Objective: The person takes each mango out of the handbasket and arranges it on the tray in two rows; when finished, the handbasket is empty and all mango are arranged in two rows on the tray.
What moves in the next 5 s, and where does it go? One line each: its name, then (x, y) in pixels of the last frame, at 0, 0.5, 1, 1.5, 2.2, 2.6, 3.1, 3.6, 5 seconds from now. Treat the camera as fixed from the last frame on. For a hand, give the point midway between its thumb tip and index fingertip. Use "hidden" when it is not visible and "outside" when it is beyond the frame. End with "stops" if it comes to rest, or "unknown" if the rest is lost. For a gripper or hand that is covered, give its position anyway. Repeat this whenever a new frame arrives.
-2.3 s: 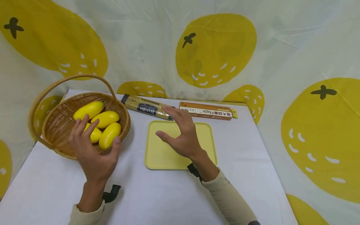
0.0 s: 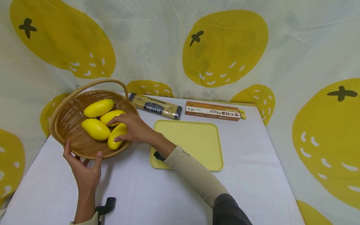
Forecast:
yellow mango: (117, 136) (117, 138) (116, 138) (115, 138) (111, 130) (118, 123) (135, 115) (153, 115) (164, 124)
right hand: (113, 134) (114, 137) (116, 139) (116, 139) (112, 131) (119, 124) (136, 116) (155, 115) (164, 122)

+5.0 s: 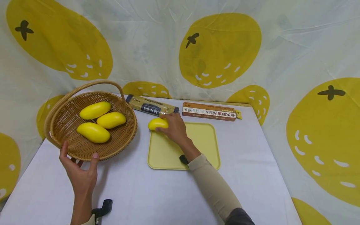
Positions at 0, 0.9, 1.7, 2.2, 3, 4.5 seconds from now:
yellow mango: (93, 133) (93, 133) (93, 133) (93, 133) (92, 141) (109, 127)
right hand: (161, 123) (129, 116) (101, 122) (90, 131) (91, 140) (110, 125)

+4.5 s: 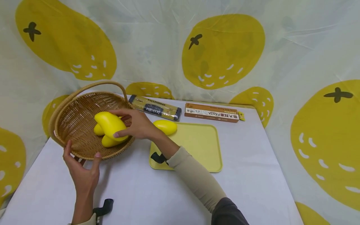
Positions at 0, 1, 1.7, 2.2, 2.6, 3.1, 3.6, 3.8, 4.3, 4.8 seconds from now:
yellow mango: (111, 126) (152, 117) (184, 117) (193, 126) stops
right hand: (113, 124) (157, 115) (190, 117) (199, 125) (200, 128) (201, 128) (191, 122) (180, 120) (149, 122) (126, 127)

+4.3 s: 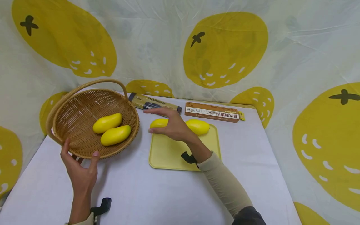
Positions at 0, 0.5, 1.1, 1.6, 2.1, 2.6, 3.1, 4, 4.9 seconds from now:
yellow mango: (116, 136) (116, 136) (115, 136) (114, 136) (113, 135) (108, 138) (105, 136) (140, 128) (160, 144)
right hand: (150, 121) (127, 126) (109, 132) (108, 135) (111, 137) (106, 140) (105, 137) (141, 128) (160, 145)

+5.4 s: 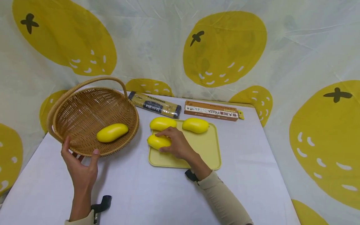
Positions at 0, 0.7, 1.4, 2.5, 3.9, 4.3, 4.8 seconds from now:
right hand: (160, 144) (163, 142) (163, 142) (160, 141) (105, 129) (104, 131) (106, 132)

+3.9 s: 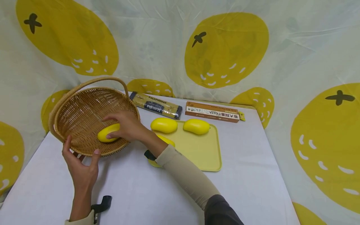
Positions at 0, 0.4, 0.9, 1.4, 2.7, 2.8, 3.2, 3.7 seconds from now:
yellow mango: (112, 133) (112, 133) (110, 134) (107, 133) (129, 128) (135, 128) (158, 128) (181, 131)
right hand: (106, 129) (105, 131) (107, 132) (104, 134) (129, 127) (135, 127) (159, 128) (182, 130)

